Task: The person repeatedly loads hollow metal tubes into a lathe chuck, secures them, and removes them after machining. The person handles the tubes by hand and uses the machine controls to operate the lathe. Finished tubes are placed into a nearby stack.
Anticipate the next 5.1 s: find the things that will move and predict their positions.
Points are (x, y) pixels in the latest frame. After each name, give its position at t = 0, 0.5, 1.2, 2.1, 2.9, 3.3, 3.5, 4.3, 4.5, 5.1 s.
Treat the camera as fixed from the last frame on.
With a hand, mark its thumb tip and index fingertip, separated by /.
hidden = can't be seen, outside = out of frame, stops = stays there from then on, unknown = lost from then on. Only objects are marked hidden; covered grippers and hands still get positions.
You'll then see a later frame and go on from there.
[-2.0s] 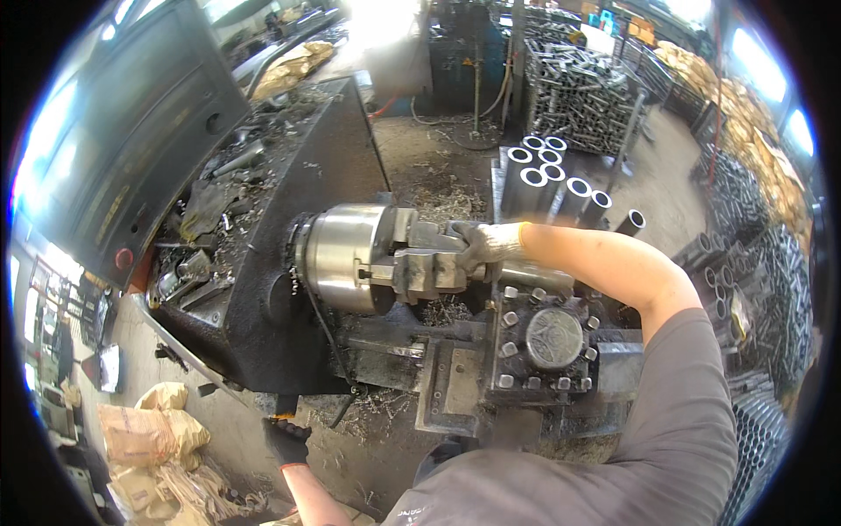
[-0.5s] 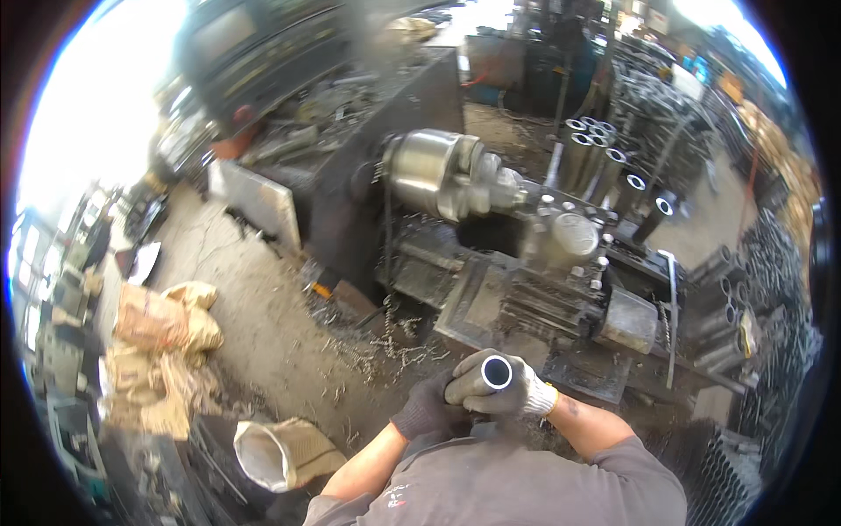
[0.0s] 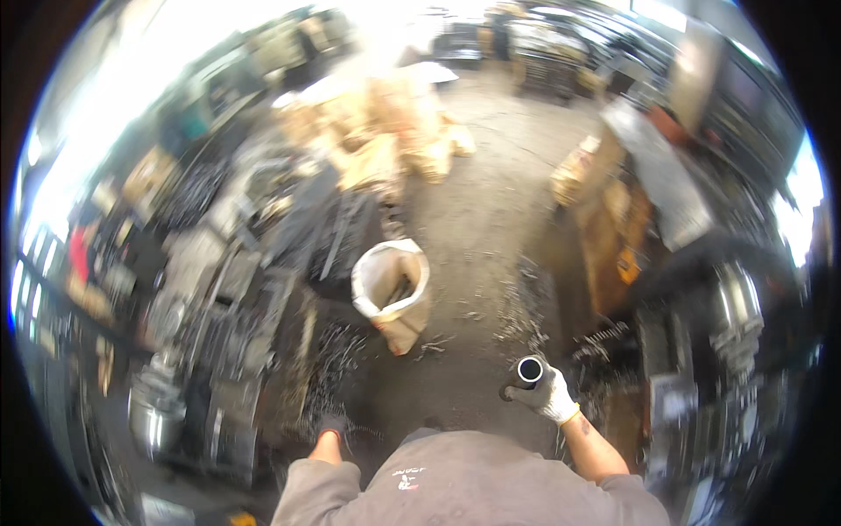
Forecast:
hollow steel tube: (527, 373) (296, 362) (226, 340) (226, 340) (226, 340) (226, 340) (226, 340) (226, 340) (226, 340) (206, 341)
hollow steel tube: hidden (173, 363) (173, 363) (173, 363) (173, 363) (173, 363) (172, 361) (166, 298) (238, 235) hidden
left hand: (346, 414)/(341, 414) (384, 490)/(386, 489) outside (362, 511)/(370, 514) (366, 488)/(371, 490) (385, 488)/(388, 491) (309, 474)/(308, 478) (173, 381)/(157, 367) (168, 383)/(153, 368) (233, 407)/(232, 407)
right hand: (507, 392)/(516, 371) (311, 380)/(301, 359) (211, 307)/(205, 309) (148, 303)/(146, 308) (198, 334)/(202, 334) (174, 326)/(178, 324) (189, 363)/(194, 357) (196, 295)/(192, 293) (269, 250)/(268, 239) (209, 348)/(203, 343)

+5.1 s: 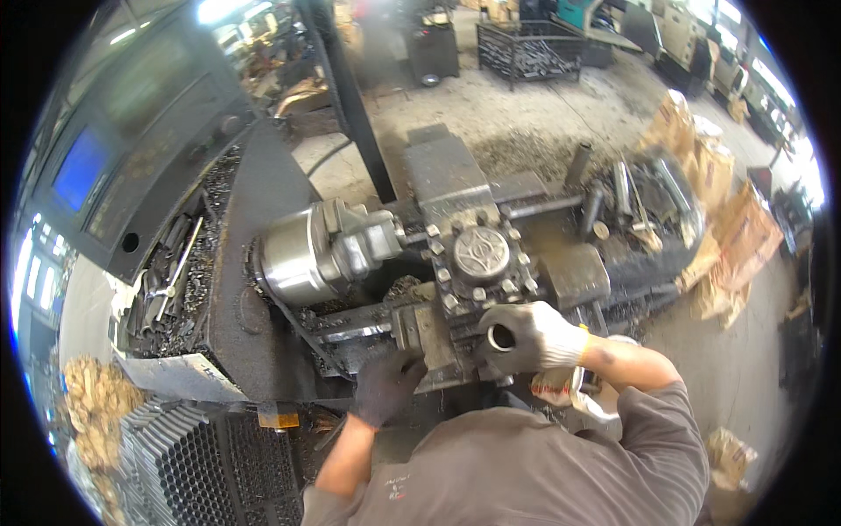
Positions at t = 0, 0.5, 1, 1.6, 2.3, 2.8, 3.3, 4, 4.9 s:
hollow steel tube: (499, 345) (431, 223) (401, 232) (389, 230) hidden hidden hidden hidden hidden
left hand: (419, 367)/(416, 357) (297, 439)/(304, 428) (280, 431)/(292, 436) (240, 273)/(213, 252) (417, 469)/(406, 465) outside outside outside outside
right hand: (490, 347)/(487, 324) (474, 219)/(477, 214) (393, 226)/(377, 200) (545, 298)/(520, 288) (435, 432)/(421, 431) (424, 440)/(423, 437) (351, 478)/(352, 479) (355, 520)/(354, 515) (165, 450)/(157, 436)

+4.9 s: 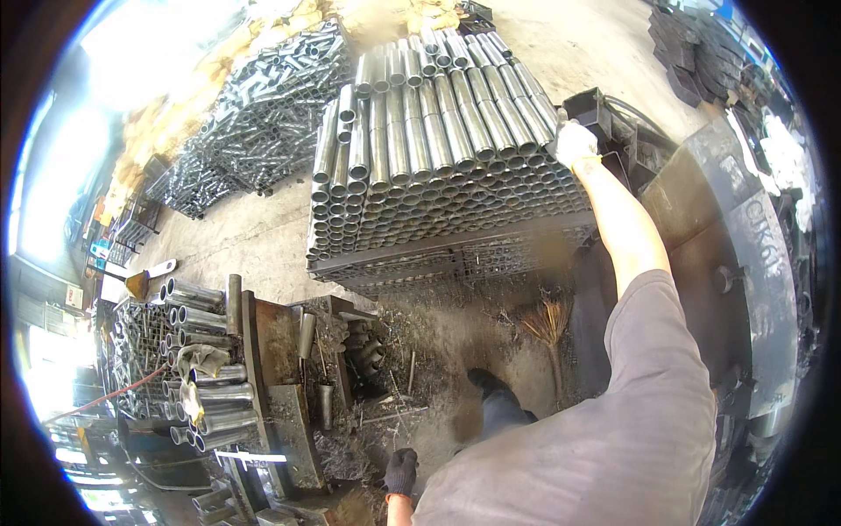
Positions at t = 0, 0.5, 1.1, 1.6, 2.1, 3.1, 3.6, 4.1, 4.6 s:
hollow steel tube: outside outside outside outside outside outside outside (264, 525) outside
hollow steel tube: (541, 121) (518, 287) outside outside outside stops
hollow steel tube: (555, 118) (533, 261) outside outside outside stops
left hand: (412, 452)/(409, 450) (427, 450)/(404, 438) outside outside outside outside outside outside outside
right hand: (551, 138)/(563, 124) (560, 277)/(541, 272) outside outside outside outside outside (264, 515)/(259, 514) outside

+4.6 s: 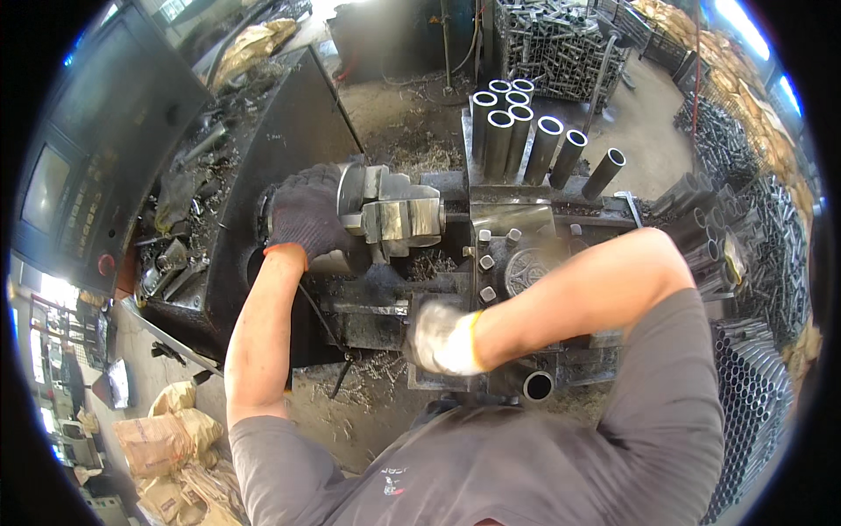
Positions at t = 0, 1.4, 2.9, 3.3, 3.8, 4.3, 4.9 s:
hollow steel tube: (513, 217) hidden (613, 181) (663, 436) (462, 478) outside outside
hollow steel tube: (428, 339) (478, 213) (445, 234) (445, 234) (445, 234) hidden hidden
left hand: (352, 240)/(333, 171) (387, 247)/(368, 223) (164, 270)/(138, 258) (179, 258)/(147, 237) (447, 456)/(433, 442) outside outside
right hand: (444, 346)/(439, 339) (510, 224)/(510, 214) (605, 178)/(614, 163) (639, 403)/(629, 402) (449, 493)/(435, 487) outside outside

